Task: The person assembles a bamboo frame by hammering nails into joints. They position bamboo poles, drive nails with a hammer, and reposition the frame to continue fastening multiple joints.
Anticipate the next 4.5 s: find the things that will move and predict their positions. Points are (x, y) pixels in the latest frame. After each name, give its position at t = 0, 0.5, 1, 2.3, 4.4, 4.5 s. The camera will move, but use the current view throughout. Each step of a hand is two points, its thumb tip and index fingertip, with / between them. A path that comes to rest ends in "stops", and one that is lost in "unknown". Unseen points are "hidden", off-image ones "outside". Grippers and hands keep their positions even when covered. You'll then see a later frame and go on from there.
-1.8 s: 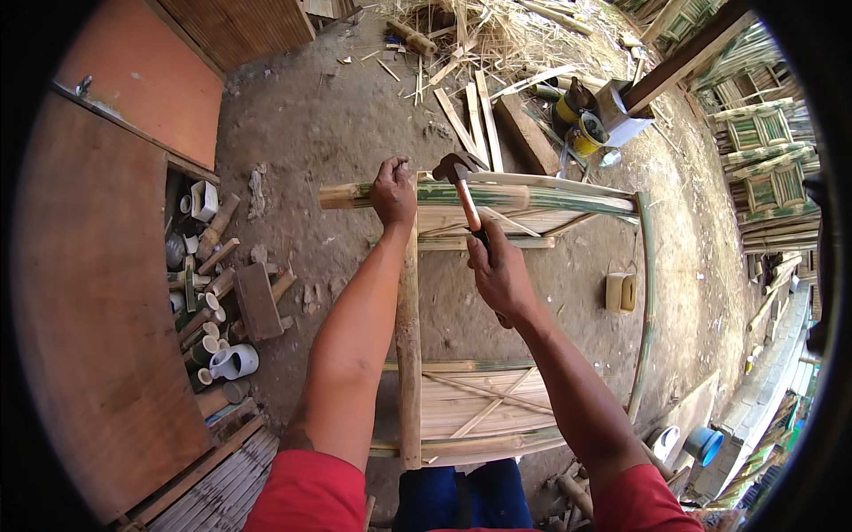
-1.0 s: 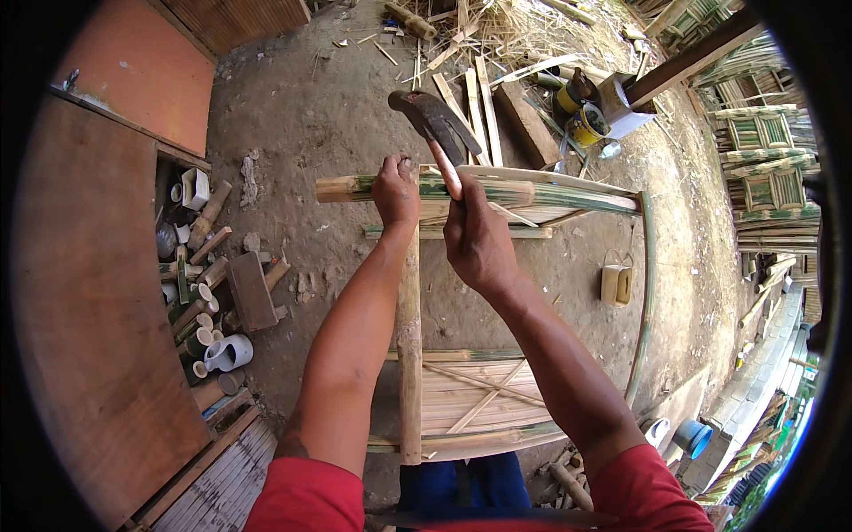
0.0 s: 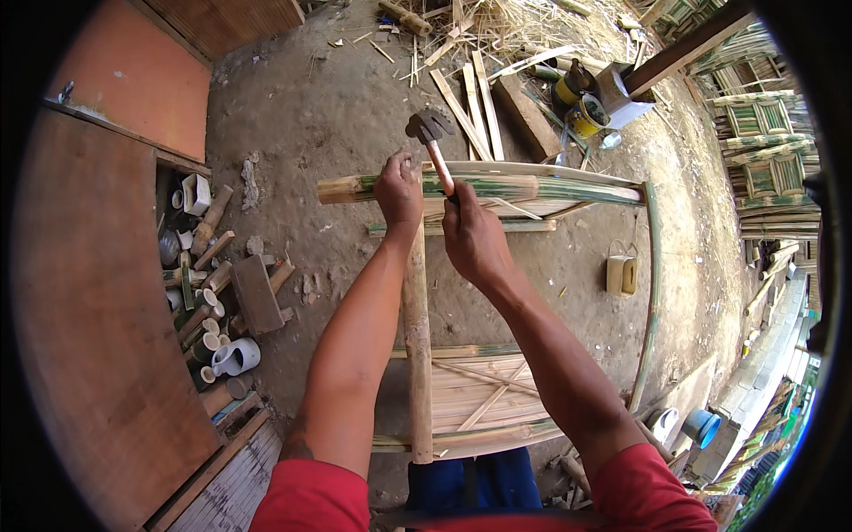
claw hammer: (442, 170) (435, 172) (433, 175) (658, 325) (668, 430) (666, 431)
bamboo chair frame: (503, 306) (503, 306) (503, 306) (554, 328) (682, 379) (680, 377)
left hand: (404, 167)/(404, 150) (396, 170)/(384, 141) (395, 169)/(380, 141) (607, 397)/(604, 383) (727, 366)/(718, 368) (725, 360)/(715, 362)
right hand: (450, 208)/(454, 193) (443, 208)/(446, 183) (441, 210)/(449, 201) (649, 328)/(646, 326) (663, 445)/(662, 445) (663, 446)/(661, 444)

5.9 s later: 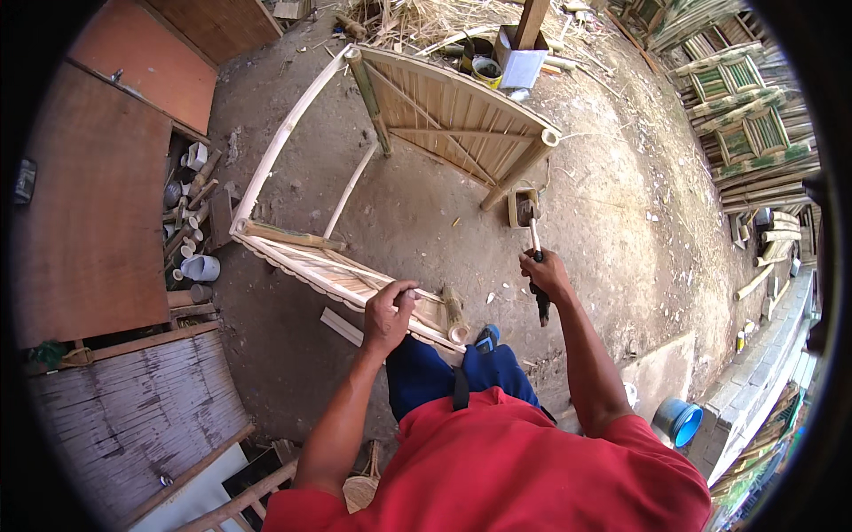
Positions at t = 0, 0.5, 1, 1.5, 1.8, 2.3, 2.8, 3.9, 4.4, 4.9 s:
claw hammer: (537, 247) (573, 195) (571, 149) (551, 176) (519, 91) (376, 55) (336, 92) (371, 156) (351, 331) (397, 392)
bamboo chair frame: (393, 193) (396, 195) (403, 199) (402, 196) (379, 191) (376, 229) (362, 232) (363, 234) (390, 249) (390, 249)
left hand: (411, 292)/(413, 285) (460, 348)/(442, 349) (479, 318)/(451, 341) (447, 310)/(437, 330) (388, 306)/(374, 328) (307, 320)/(290, 341) (289, 301)/(275, 321) (358, 315)/(331, 333) (424, 371)/(425, 373) (444, 417)/(443, 417)
right hand: (521, 256)/(523, 261) (555, 189)/(556, 186) (557, 151)/(554, 139) (541, 143)/(537, 142) (503, 97)/(503, 98) (382, 72)/(392, 64) (344, 99)/(348, 92) (377, 163)/(366, 154) (362, 342)/(360, 333) (402, 402)/(408, 392)

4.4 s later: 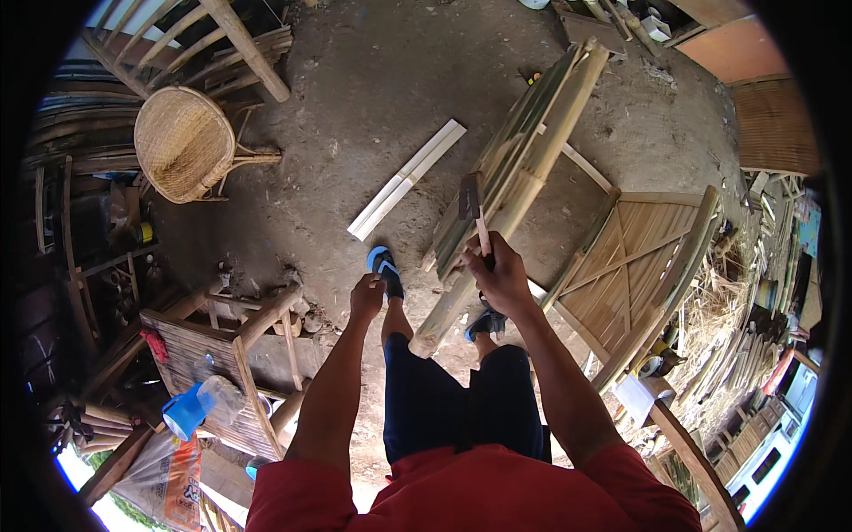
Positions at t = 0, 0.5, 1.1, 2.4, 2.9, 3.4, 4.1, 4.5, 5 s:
claw hammer: (483, 239) (367, 263) (479, 411) (495, 417) (482, 397) (383, 318) (393, 241) (389, 245) (398, 240)
green-skinned bamboo slat: (403, 176) (403, 176) (403, 176) (403, 176) (403, 176) (403, 176) (403, 176) (396, 178) (471, 135)
tan bamboo slat: (411, 182) (411, 182) (411, 182) (411, 182) (411, 182) (411, 182) (411, 182) (403, 182) (490, 151)
small nails: hidden hidden hidden (515, 371) (469, 379) hidden hidden hidden hidden
left hand: (384, 280)/(378, 275) (315, 287)/(313, 281) (421, 366)/(421, 358) (514, 374)/(509, 373) (465, 389)/(459, 390) (356, 304)/(361, 289) (380, 224)/(369, 203) (369, 235)/(363, 225) (366, 267)/(359, 243)
right hand: (466, 257)/(475, 249) (351, 271)/(364, 277) (472, 418)/(479, 412) (491, 415)/(491, 413) (475, 394)/(476, 392) (371, 321)/(372, 320) (383, 242)/(384, 246) (377, 242)/(378, 248) (365, 228)/(395, 238)

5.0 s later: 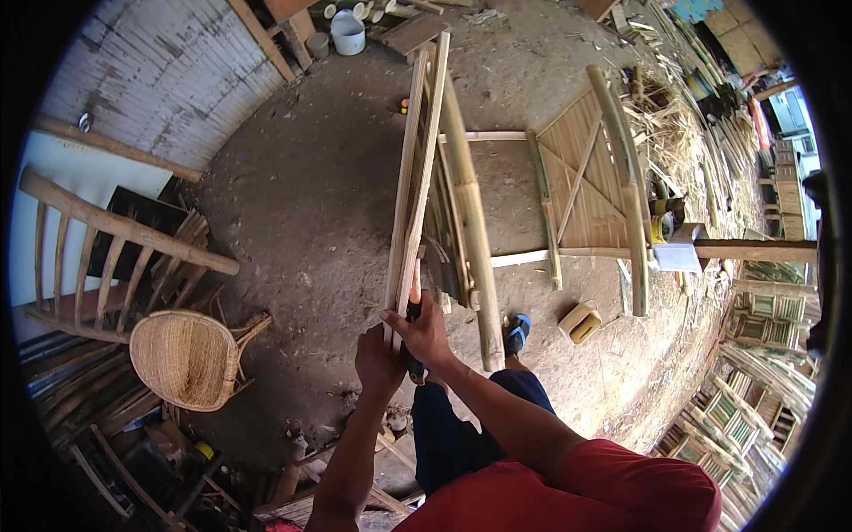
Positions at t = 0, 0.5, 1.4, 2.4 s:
claw hammer: (415, 303) (587, 299) (541, 295) (621, 331)
green-skinned bamboo slat: (403, 193) (634, 237) (593, 196) (595, 195)
tan bamboo slat: (425, 193) (633, 249) (585, 270) (642, 227)
left hand: (408, 340)/(389, 329) (568, 287)/(544, 264) (509, 204)/(491, 198) (628, 244)/(619, 236)
right hand: (387, 314)/(411, 304) (592, 263)/(583, 269) (539, 278)/(529, 284) (616, 320)/(610, 326)

